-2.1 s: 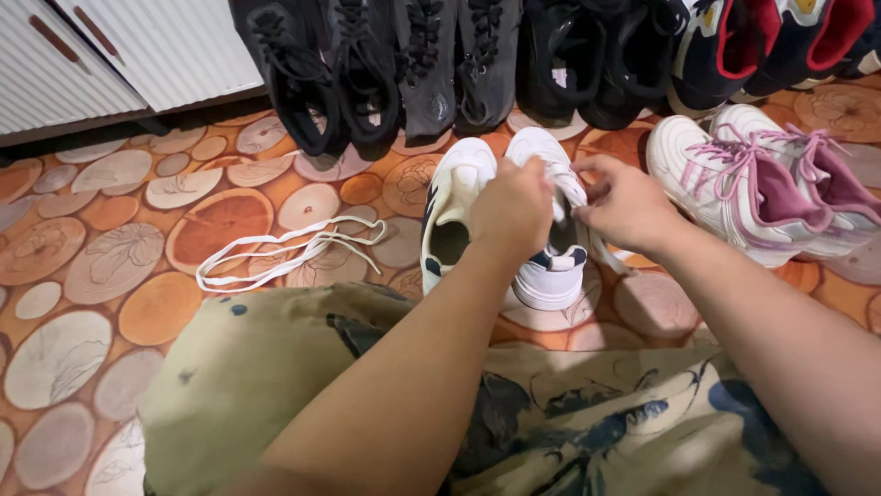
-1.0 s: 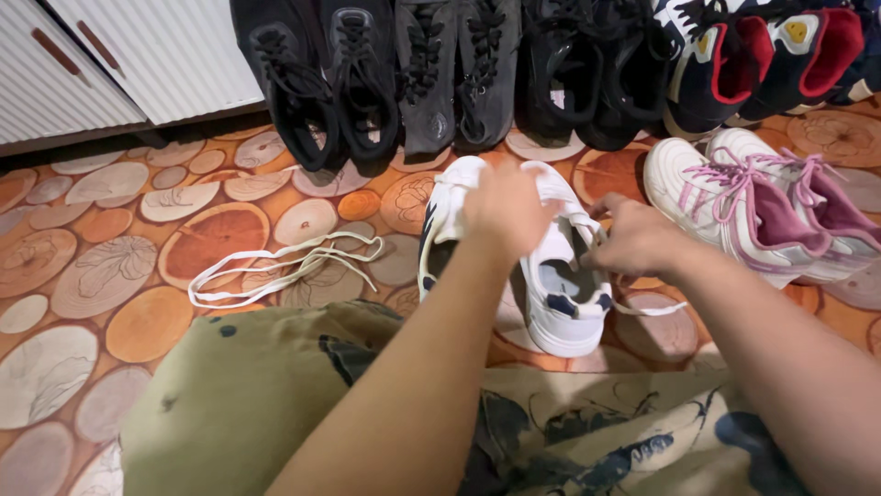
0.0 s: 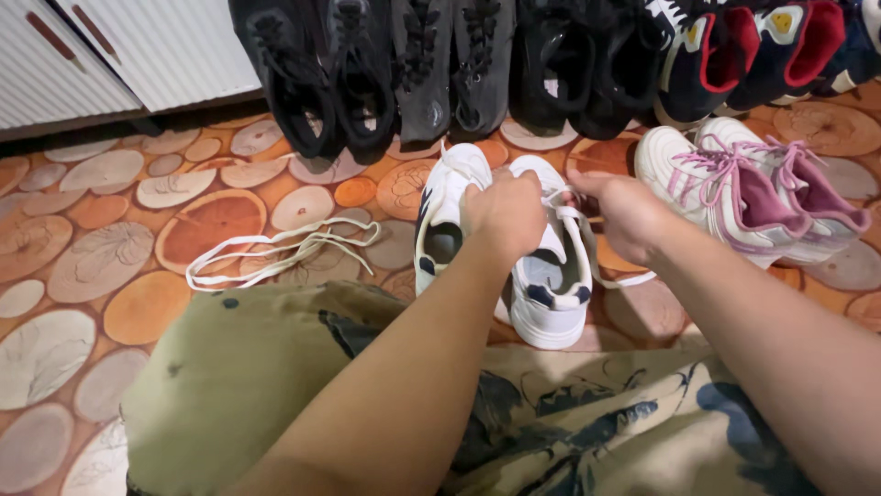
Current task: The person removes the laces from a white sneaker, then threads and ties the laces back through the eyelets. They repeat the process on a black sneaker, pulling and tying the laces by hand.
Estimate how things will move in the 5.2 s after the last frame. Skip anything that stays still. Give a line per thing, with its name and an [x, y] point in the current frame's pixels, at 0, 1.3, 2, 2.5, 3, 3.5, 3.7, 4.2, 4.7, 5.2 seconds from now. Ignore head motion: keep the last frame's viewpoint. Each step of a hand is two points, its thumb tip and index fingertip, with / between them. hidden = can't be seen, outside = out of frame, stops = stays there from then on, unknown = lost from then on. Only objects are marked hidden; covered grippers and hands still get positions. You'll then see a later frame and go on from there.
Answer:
white sneaker with navy trim: [551, 259] [577, 185] [598, 164] [577, 177] [561, 182] [587, 198] [568, 183] [588, 192] [590, 203] [567, 175]
white shoelace: [564, 207] [585, 152] [605, 140] [585, 161] [566, 173] [581, 196] [601, 165] [589, 185] [621, 204] [579, 161]
left hand: [532, 209]/[531, 195] [574, 182]/[506, 151] [556, 183]/[477, 87] [535, 191]/[461, 102] [523, 208]/[439, 124] [538, 225]/[479, 119] [536, 205]/[449, 120] [552, 220]/[510, 166] [541, 219]/[532, 202] [530, 200]/[510, 193]
right hand: [573, 172]/[569, 195] [605, 156]/[613, 144] [653, 84]/[648, 128] [601, 154]/[597, 124] [594, 206]/[590, 159] [592, 186]/[606, 195] [717, 100]/[704, 122] [577, 197]/[605, 187] [785, 72]/[760, 99] [572, 197]/[597, 178]

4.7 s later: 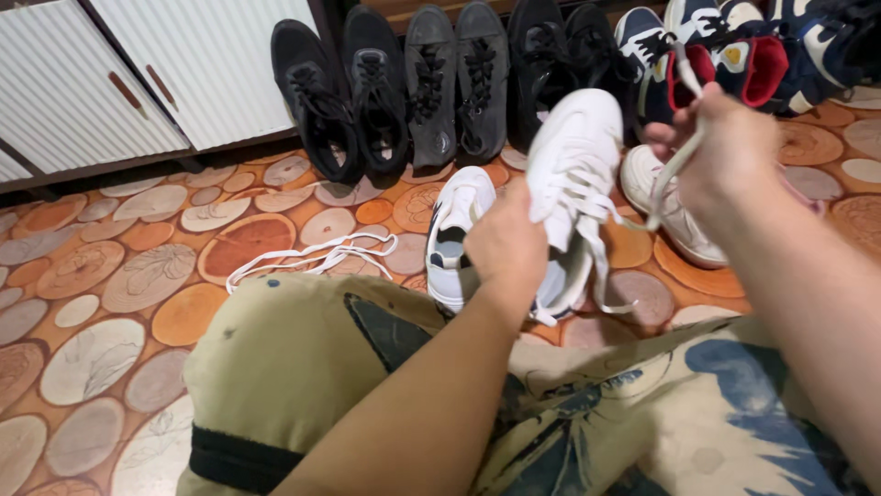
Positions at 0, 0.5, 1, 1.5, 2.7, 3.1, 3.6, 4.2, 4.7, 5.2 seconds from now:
white sneaker with navy trim: [571, 200] [551, 177] [568, 186] [565, 203] [540, 170] [535, 181] [535, 177] [532, 169] [509, 179] [539, 178]
white shoelace: [599, 204] [559, 164] [585, 166] [574, 172] [566, 150] [565, 154] [557, 177] [552, 166] [539, 156] [548, 162]
left hand: [532, 215]/[524, 201] [523, 199]/[506, 194] [572, 197]/[521, 199] [545, 222]/[521, 180] [526, 197]/[496, 156] [517, 197]/[490, 170] [527, 195]/[491, 173] [518, 186]/[484, 169] [497, 191]/[467, 179] [534, 189]/[497, 171]
right hand: [713, 94]/[697, 114] [555, 192]/[574, 177] [602, 137]/[592, 153] [579, 164]/[577, 173] [580, 163]/[580, 168] [640, 93]/[657, 108] [584, 174]/[589, 179] [579, 175]/[583, 174] [684, 101]/[674, 112] [590, 169]/[583, 158]

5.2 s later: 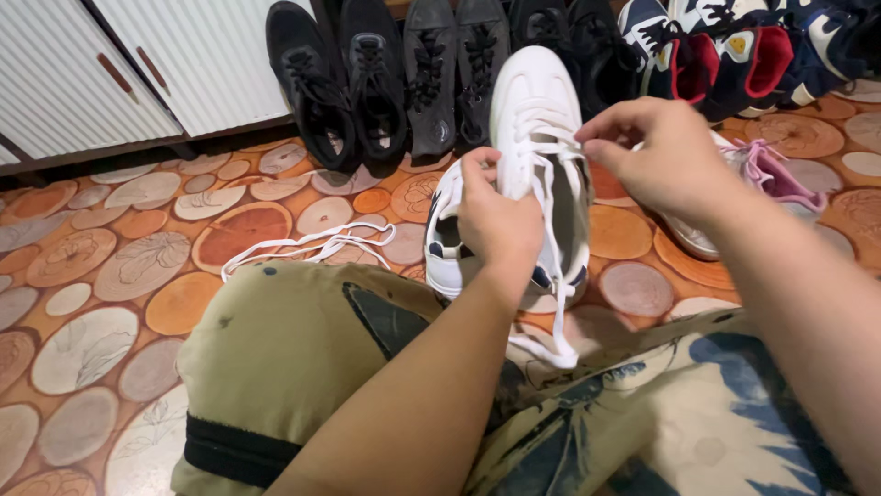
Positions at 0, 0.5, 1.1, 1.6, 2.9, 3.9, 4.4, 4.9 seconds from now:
white sneaker with navy trim: [541, 165] [556, 166] [571, 173] [576, 168] [573, 185] [571, 189] [566, 185] [564, 181]
white shoelace: [551, 149] [565, 156] [580, 162] [583, 150] [580, 157] [575, 164] [584, 162] [567, 153]
left hand: [536, 177]/[498, 158] [544, 189]/[514, 156] [545, 194]/[533, 156] [560, 190]/[547, 172] [553, 193]/[551, 171] [555, 189]/[547, 179] [537, 188]/[527, 183] [535, 195]/[527, 181]
right hand: [593, 157]/[587, 145] [586, 159]/[588, 163] [586, 172]/[581, 154] [587, 154]/[590, 150] [585, 158]/[583, 138] [577, 160]/[590, 154] [685, 97]/[687, 94] [571, 155]/[579, 155]

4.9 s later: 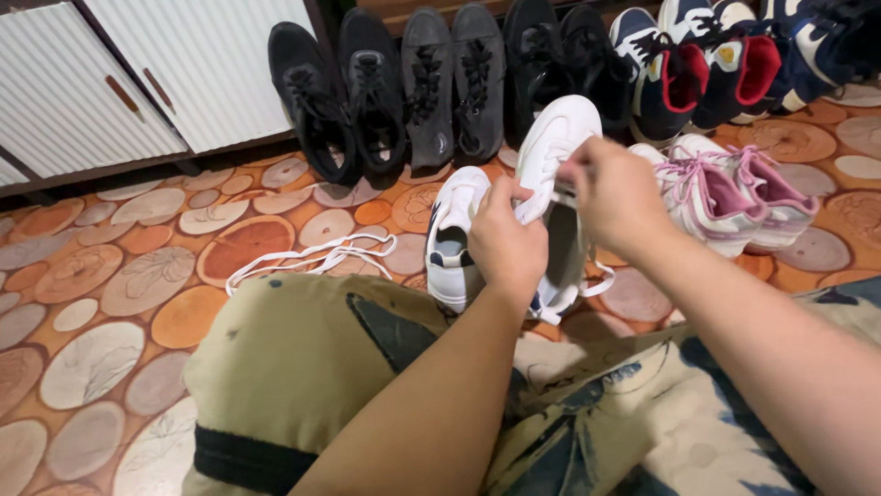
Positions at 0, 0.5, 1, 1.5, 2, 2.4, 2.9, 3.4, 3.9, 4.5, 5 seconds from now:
white sneaker with navy trim: [557, 193] [558, 203] [552, 203] [554, 190] [551, 225] [535, 194] [545, 181] [537, 171] [554, 179] [550, 176] [546, 173]
white shoelace: [559, 165] [584, 175] [557, 172] [569, 169] [566, 194] [564, 180] [556, 162] [551, 167] [562, 175] [562, 171] [552, 166]
left hand: [529, 207]/[521, 193] [526, 203]/[521, 199] [533, 204]/[525, 200] [528, 208]/[522, 193] [560, 211]/[533, 201] [532, 195]/[498, 165] [536, 189]/[521, 132] [560, 182]/[545, 184] [559, 180]/[547, 183] [557, 161]/[559, 173] [571, 180]/[522, 195]
right hand: [563, 168]/[570, 168] [697, 141]/[679, 136] [547, 190]/[567, 187] [576, 171]/[574, 180] [563, 181]/[558, 192] [629, 137]/[632, 156] [572, 230]/[575, 227] [578, 234]/[584, 216] [580, 249]/[588, 247] [573, 249]/[612, 215] [585, 248]/[634, 188]

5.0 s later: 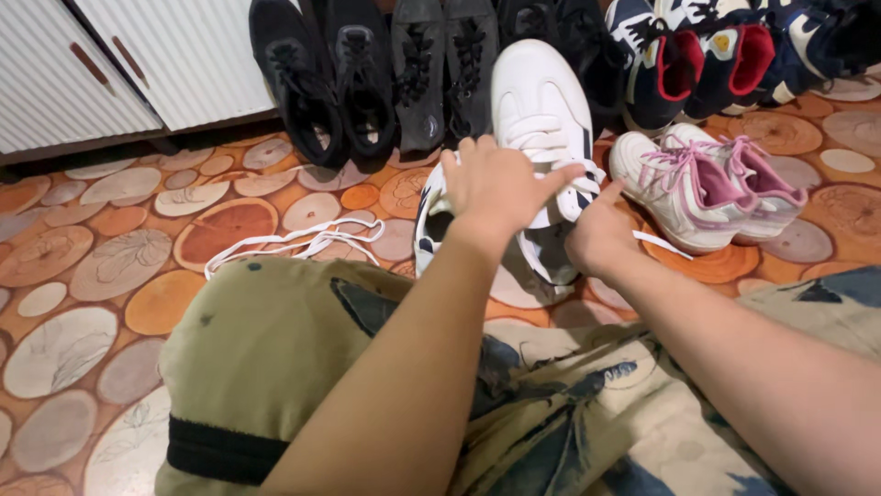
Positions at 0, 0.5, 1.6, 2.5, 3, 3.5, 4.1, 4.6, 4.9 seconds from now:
white sneaker with navy trim: [545, 163] [567, 163] [552, 160] [560, 164] [543, 169] [574, 125] [584, 168] [564, 118] [522, 116]
white shoelace: [553, 154] [569, 146] [544, 143] [531, 136] [529, 178] [582, 109] [585, 122] [581, 86] [534, 77]
left hand: [573, 168]/[522, 183] [566, 101]/[569, 135] [477, 59]/[484, 99] [440, 67]/[450, 80] [491, 170]/[474, 199] [594, 151]/[553, 122] outside [570, 201]/[464, 172] [528, 199]/[485, 171]
right hand: [582, 239]/[634, 180] [585, 234]/[578, 229] [589, 223]/[575, 214] [590, 228]/[580, 220] [598, 222]/[591, 207] [617, 197]/[624, 184] [614, 224]/[621, 218] [609, 195]/[611, 173] [567, 191]/[588, 159]

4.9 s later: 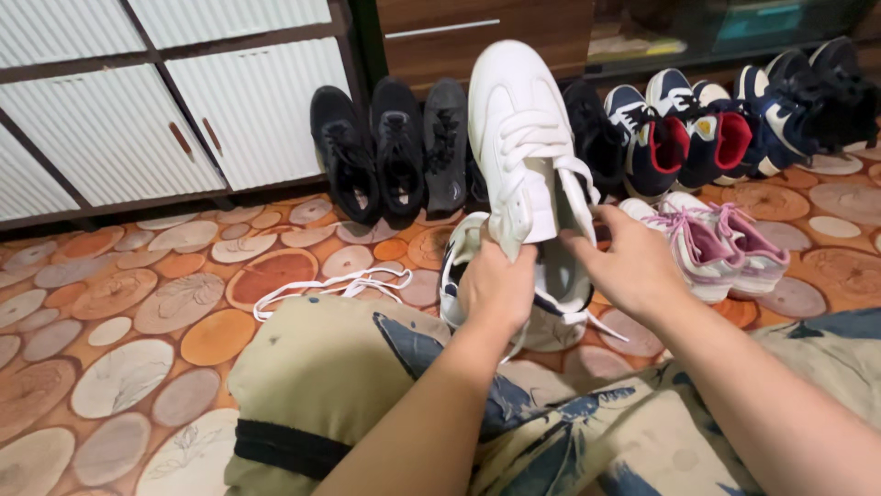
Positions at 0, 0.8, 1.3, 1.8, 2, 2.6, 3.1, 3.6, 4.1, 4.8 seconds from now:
white sneaker with navy trim: [530, 179] [543, 195] [525, 177] [548, 172] [539, 174] [538, 173] [541, 173] [533, 177] [539, 179] [532, 176]
white shoelace: [540, 149] [557, 160] [535, 155] [567, 142] [554, 143] [547, 164] [552, 155] [548, 147] [562, 145] [557, 138]
left hand: [536, 247]/[499, 223] [512, 257]/[493, 224] [493, 249]/[480, 215] [502, 254]/[460, 195] [502, 255]/[476, 208] [510, 256]/[484, 211] [514, 255]/[487, 212] [501, 255]/[475, 210] [505, 259]/[479, 211] [506, 257]/[485, 211]
right hand: [569, 241]/[587, 215] [581, 156]/[595, 159] [556, 173]/[573, 169] [608, 143]/[606, 157] [597, 154]/[594, 153] [554, 176]/[555, 192] [582, 153]/[592, 157] [587, 138]/[586, 140] [617, 137]/[622, 128] [591, 148]/[594, 150]

